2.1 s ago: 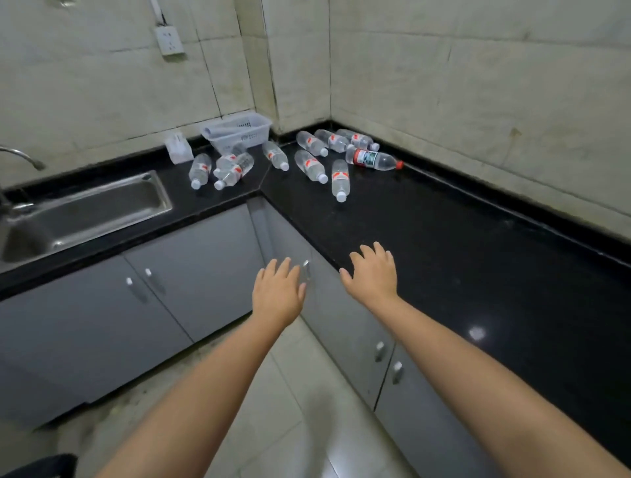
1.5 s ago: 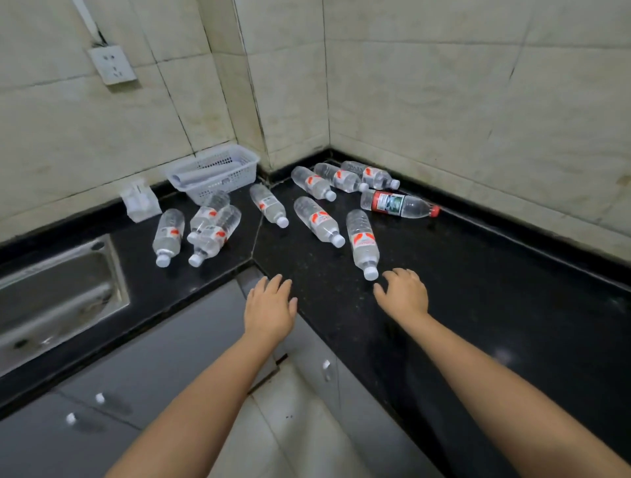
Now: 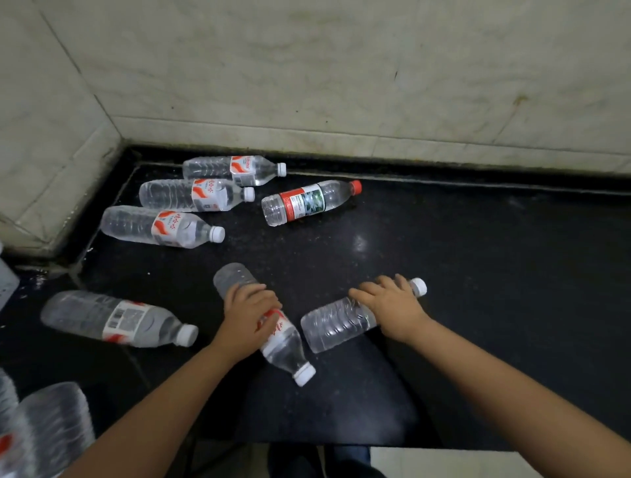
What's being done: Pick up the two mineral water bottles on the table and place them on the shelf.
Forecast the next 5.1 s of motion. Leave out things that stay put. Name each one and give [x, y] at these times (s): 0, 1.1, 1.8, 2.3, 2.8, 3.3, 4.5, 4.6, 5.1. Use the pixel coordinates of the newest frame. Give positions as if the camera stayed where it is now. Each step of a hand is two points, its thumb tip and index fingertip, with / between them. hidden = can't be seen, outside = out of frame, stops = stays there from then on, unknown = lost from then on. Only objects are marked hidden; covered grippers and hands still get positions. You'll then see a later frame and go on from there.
white-capped water bottle: [263, 322] [270, 315] [274, 321] [272, 322] [380, 309] outside outside outside outside
white-capped water bottle: [360, 315] [373, 330] [416, 340] [387, 338] [516, 364] outside outside outside outside
left hand: [275, 313]/[278, 314] [289, 338]/[284, 291] [309, 321]/[277, 292] [304, 362]/[287, 313] [405, 329]/[391, 279] outside outside outside outside
right hand: [376, 311]/[347, 281] [359, 309]/[385, 273] [412, 319]/[419, 289] [358, 312]/[380, 275] [492, 324]/[533, 283] outside outside outside outside

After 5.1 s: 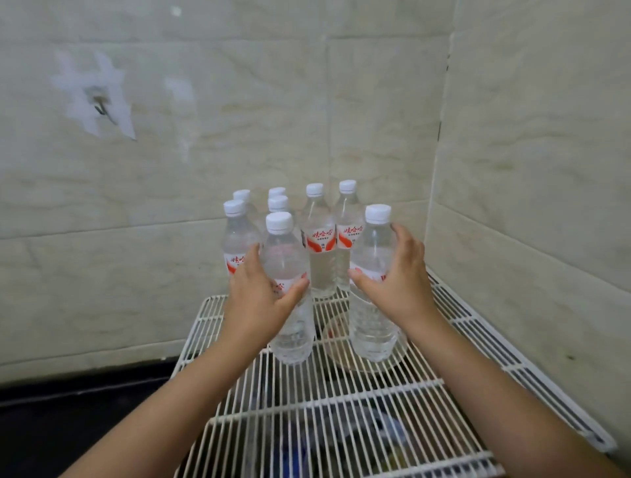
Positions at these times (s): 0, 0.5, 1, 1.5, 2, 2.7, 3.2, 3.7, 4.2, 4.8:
white-capped water bottle: [287, 290] [288, 294] [311, 277] [323, 271] [321, 259] [321, 258] [321, 258] hidden hidden hidden
white-capped water bottle: [375, 286] [376, 291] [384, 285] [385, 279] [355, 252] [359, 253] [355, 259] hidden hidden hidden
left hand: [308, 276]/[260, 239] [287, 230]/[294, 207] [315, 212]/[306, 192] [333, 204]/[325, 184] [322, 199]/[314, 190] [283, 218]/[284, 206] [23, 376]/[9, 343] unknown
right hand: [348, 272]/[388, 219] [356, 223]/[365, 210] [388, 220]/[366, 223] [363, 213]/[360, 204] [344, 204]/[338, 196] [344, 214]/[342, 185] [57, 349]/[79, 306] unknown

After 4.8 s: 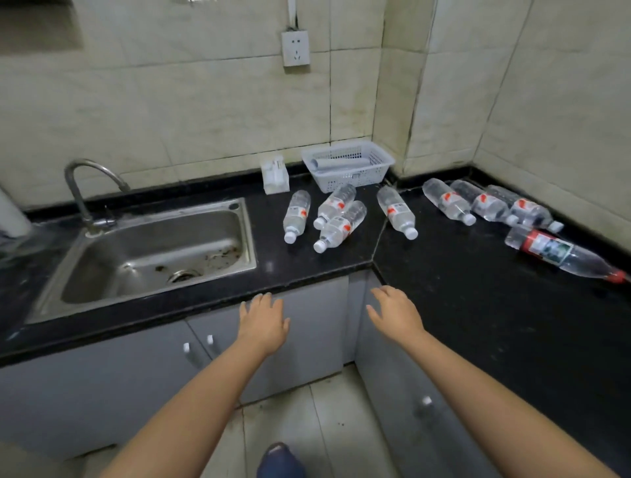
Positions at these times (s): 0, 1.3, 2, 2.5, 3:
white-capped water bottle: [297, 216] [293, 216] [317, 229] [595, 423] hidden
white-capped water bottle: [340, 227] [341, 235] [362, 274] outside hidden
left hand: [287, 315]/[277, 297] [282, 232]/[301, 223] [311, 254]/[330, 224] outside unknown
right hand: [368, 304]/[372, 286] [332, 250]/[331, 232] [337, 269]/[365, 270] outside unknown

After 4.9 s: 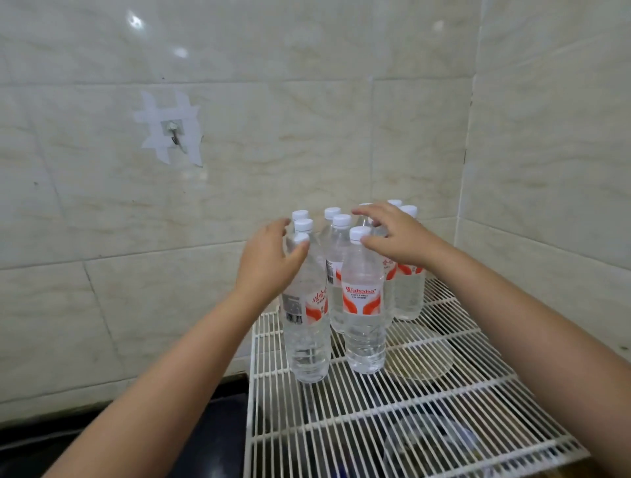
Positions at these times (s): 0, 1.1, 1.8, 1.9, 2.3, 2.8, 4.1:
white-capped water bottle: [307, 309] [319, 301] [319, 300] [316, 300] [316, 300] hidden hidden
left hand: [306, 236]/[286, 213] [317, 242]/[313, 220] [316, 246]/[303, 218] [285, 256]/[275, 251] outside unknown
right hand: [361, 237]/[347, 209] [344, 236]/[353, 233] [340, 246]/[349, 225] [340, 252]/[352, 229] [44, 375]/[56, 323] unknown

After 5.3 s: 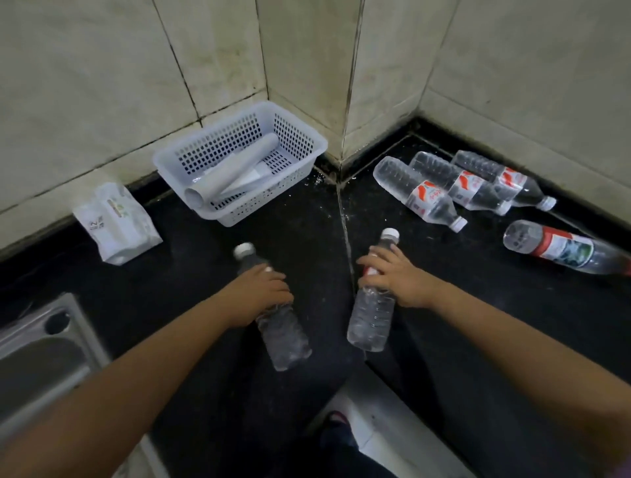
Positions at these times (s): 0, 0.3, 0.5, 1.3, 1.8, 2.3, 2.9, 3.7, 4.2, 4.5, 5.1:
white-capped water bottle: [273, 307] [275, 303] [282, 303] [304, 346] outside hidden hidden hidden hidden hidden hidden
white-capped water bottle: [375, 292] [375, 294] [369, 293] [395, 391] outside hidden hidden hidden hidden hidden hidden
left hand: [261, 324]/[288, 308] [282, 298]/[299, 286] [306, 285]/[284, 255] [331, 334]/[329, 290] outside unknown
right hand: [398, 306]/[367, 290] [365, 270]/[358, 258] [345, 273]/[376, 239] [378, 353]/[410, 321] unknown

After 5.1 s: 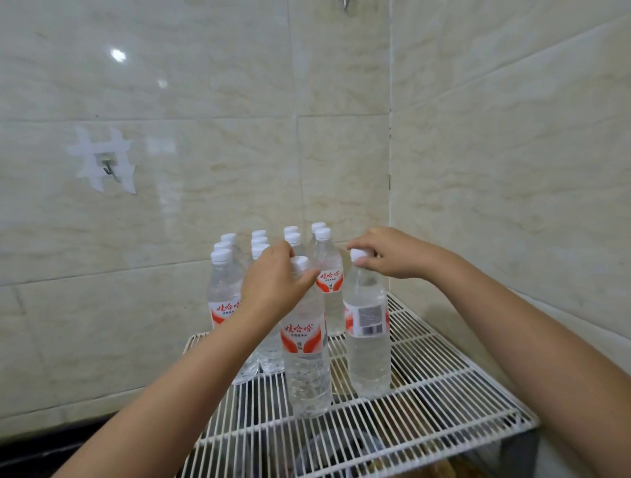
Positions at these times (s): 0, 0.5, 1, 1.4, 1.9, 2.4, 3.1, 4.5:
white-capped water bottle: [305, 337] [307, 337] [311, 301] [305, 303] [305, 306] hidden hidden hidden
white-capped water bottle: [367, 323] [377, 324] [346, 290] [338, 293] [336, 297] hidden hidden hidden
left hand: [316, 262]/[292, 253] [314, 266]/[307, 252] [312, 245]/[306, 248] [310, 251]/[298, 252] [184, 380]/[176, 355] unknown
right hand: [354, 261]/[348, 260] [349, 263]/[371, 256] [328, 245]/[342, 239] [319, 248]/[329, 239] [226, 338]/[230, 308] unknown

